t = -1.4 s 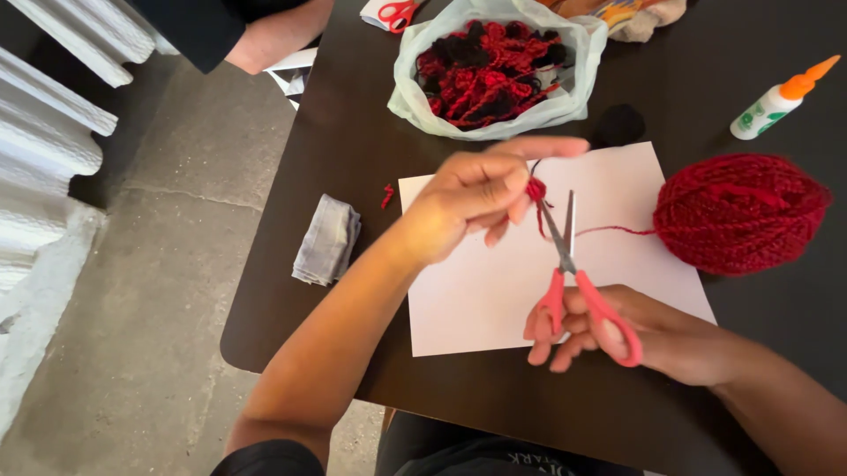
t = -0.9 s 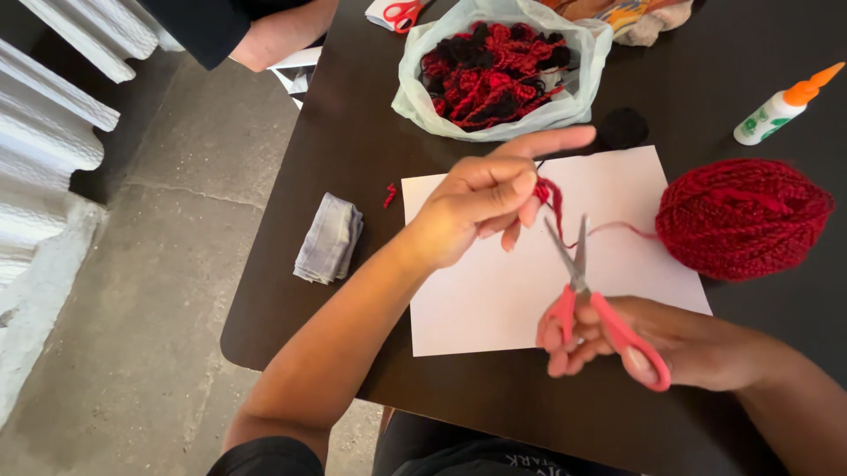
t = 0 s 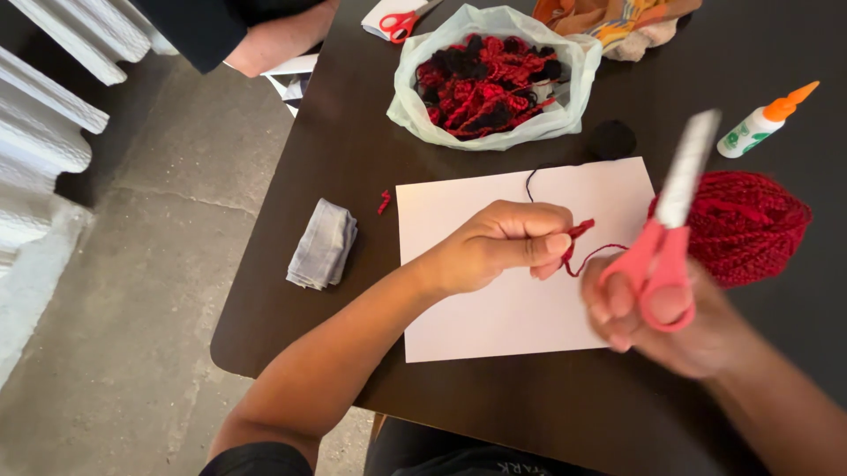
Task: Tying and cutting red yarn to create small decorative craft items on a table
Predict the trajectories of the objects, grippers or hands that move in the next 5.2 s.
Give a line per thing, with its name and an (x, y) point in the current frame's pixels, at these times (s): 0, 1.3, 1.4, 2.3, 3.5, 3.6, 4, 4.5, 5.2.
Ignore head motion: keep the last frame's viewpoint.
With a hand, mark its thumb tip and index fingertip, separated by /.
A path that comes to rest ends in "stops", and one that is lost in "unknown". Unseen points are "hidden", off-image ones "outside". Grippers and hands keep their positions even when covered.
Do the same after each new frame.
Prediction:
pink-handled scissors: (666, 235) (563, 305) stops
small red crocheted yarn piece: (572, 239) (528, 164) (519, 154) (567, 129) (535, 99) (533, 104) (547, 107) (554, 113) (535, 87)
left hand: (563, 237)/(536, 271) (532, 172)/(540, 193) (524, 160)/(532, 180) (606, 92)/(596, 137) (564, 52)/(553, 114) (565, 59)/(560, 112) (583, 53)/(580, 112) (587, 60)/(592, 113) (571, 24)/(592, 78)
right hand: (635, 313)/(620, 325) (570, 259)/(560, 232) (557, 243)/(560, 224) (601, 100)/(594, 123) (619, 97)/(612, 119) (611, 107)/(610, 134) (692, 29)/(607, 66) (657, 36)/(530, 94) (642, 58)/(629, 62)

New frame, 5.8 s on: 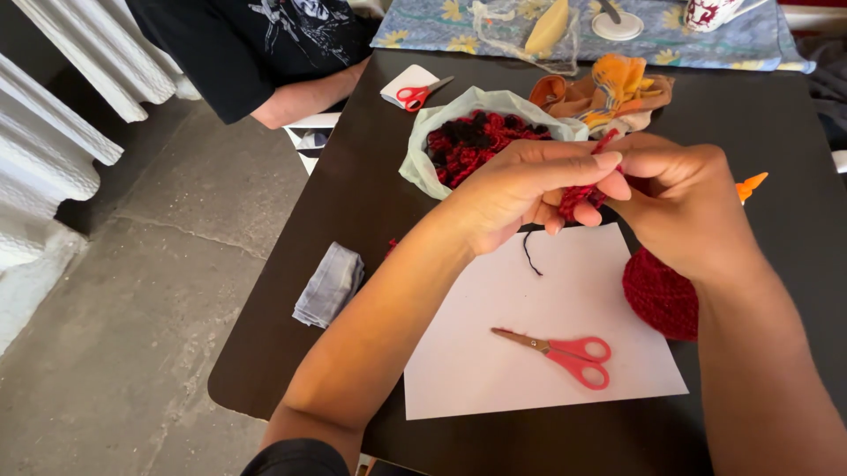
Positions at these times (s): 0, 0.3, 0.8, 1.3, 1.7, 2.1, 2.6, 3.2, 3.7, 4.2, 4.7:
small red crocheted yarn piece: (580, 196) (583, 202) (584, 196) (601, 188) (609, 152) (601, 158) (609, 174) (586, 181) (558, 157) (524, 148) (523, 154)
left hand: (610, 162)/(626, 187) (613, 169)/(629, 197) (609, 159)/(631, 185) (608, 151)/(622, 171) (594, 129)/(627, 131) (598, 127)/(619, 122) (597, 124)/(613, 148) (596, 144)/(621, 155) (578, 178)/(573, 171) (543, 164)/(542, 163) (536, 167)/(526, 175)
right hand: (588, 176)/(600, 204) (598, 183)/(588, 183) (608, 158)/(628, 124) (615, 202)/(587, 117) (590, 159)/(642, 148) (572, 180)/(625, 155) (579, 171)/(602, 173) (638, 140)/(638, 159) (614, 166)/(612, 170) (574, 371)/(596, 370) (604, 378)/(609, 388)

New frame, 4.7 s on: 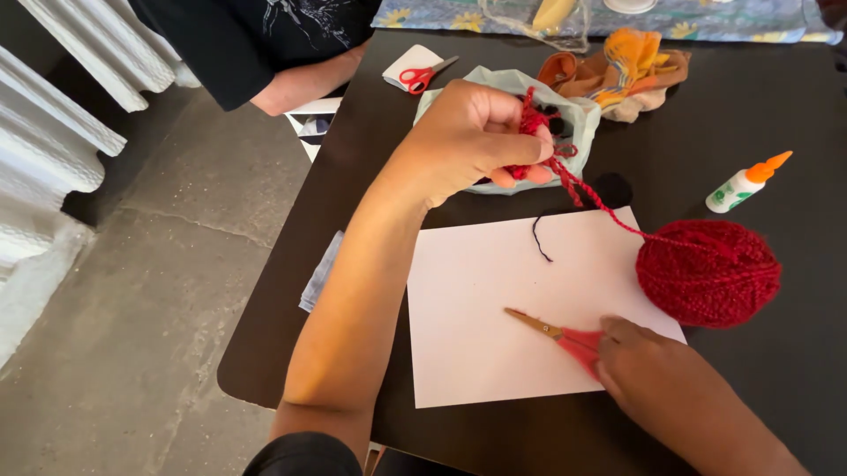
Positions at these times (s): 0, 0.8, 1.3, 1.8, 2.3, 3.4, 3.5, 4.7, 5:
pink-handled scissors: (569, 338) (617, 290) (613, 290) (611, 283) (570, 347) stops
small red crocheted yarn piece: (535, 135) (549, 162) (552, 169) (552, 161) (551, 150) (569, 141) (568, 141) (584, 142) (581, 130)
left hand: (548, 148)/(538, 156) (551, 178)/(549, 187) (562, 195)/(556, 202) (563, 186)/(554, 192) (564, 167)/(556, 171) (583, 163)/(574, 166) (581, 166)/(575, 170) (604, 164)/(597, 165) (597, 145)/(597, 152)
right hand: (615, 364)/(620, 374) (639, 337)/(578, 344) (637, 349)/(593, 346) (607, 327)/(600, 343) (607, 370)/(626, 366) (629, 142)/(615, 152) (628, 138)/(618, 146) (621, 149)/(626, 159) (619, 158)/(624, 164)

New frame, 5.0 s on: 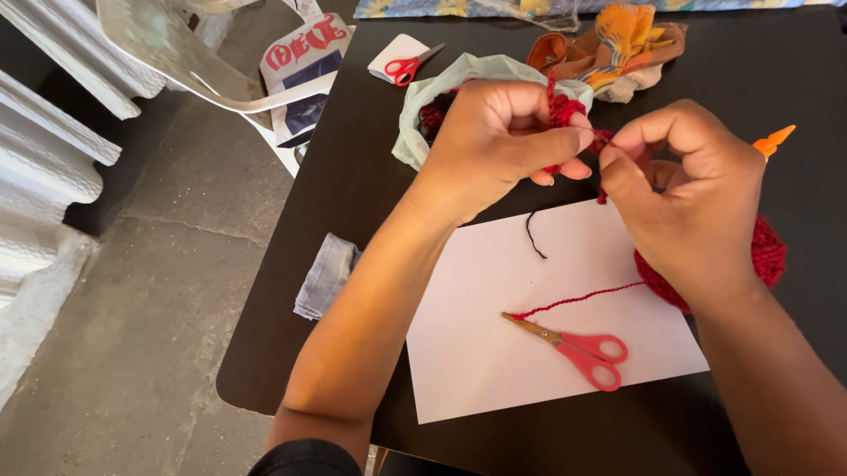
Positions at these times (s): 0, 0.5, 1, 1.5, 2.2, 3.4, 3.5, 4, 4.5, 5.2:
small red crocheted yarn piece: (566, 120) (566, 128) (567, 121) (569, 124) (580, 134) (564, 132) (558, 141) (556, 140) (573, 206) (604, 135)
left hand: (583, 136)/(584, 143) (582, 145)/(577, 151) (586, 139)/(588, 140) (593, 127)/(591, 127) (601, 148)/(590, 157) (579, 141)/(574, 156) (573, 131)/(583, 147) (564, 132)/(575, 154) (561, 205)/(588, 215) (589, 151)/(564, 115)
right hand: (609, 147)/(614, 153) (612, 146)/(617, 148) (606, 143)/(613, 150) (625, 130)/(618, 138) (614, 155)/(611, 174) (585, 162)/(600, 157) (595, 156)/(608, 161) (630, 155)/(624, 158) (584, 190)/(586, 172) (647, 174)/(594, 131)

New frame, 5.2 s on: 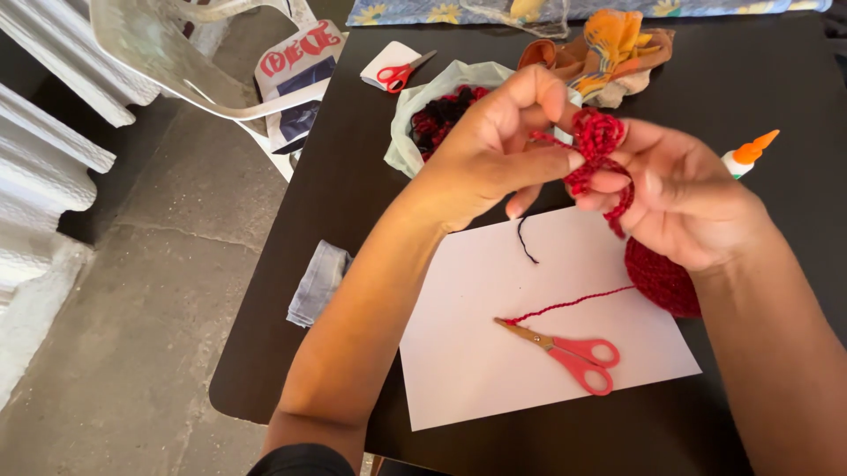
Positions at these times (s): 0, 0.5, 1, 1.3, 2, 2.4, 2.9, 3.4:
small red crocheted yarn piece: (594, 143) (601, 138) (601, 109) (591, 127) (589, 145) (605, 169) (634, 191) (636, 190)
left hand: (580, 160)/(554, 124) (587, 148)/(548, 132) (592, 143)/(597, 135) (569, 144)/(568, 159) (563, 147)/(574, 148) (581, 168)/(578, 164) (600, 196)/(602, 188) (599, 197)/(599, 188)
right hand: (637, 182)/(585, 139) (621, 177)/(602, 171) (591, 153)/(581, 138) (585, 159)/(584, 165) (574, 160)/(615, 94) (589, 171)/(591, 163) (600, 200)/(616, 187) (598, 199)/(616, 192)

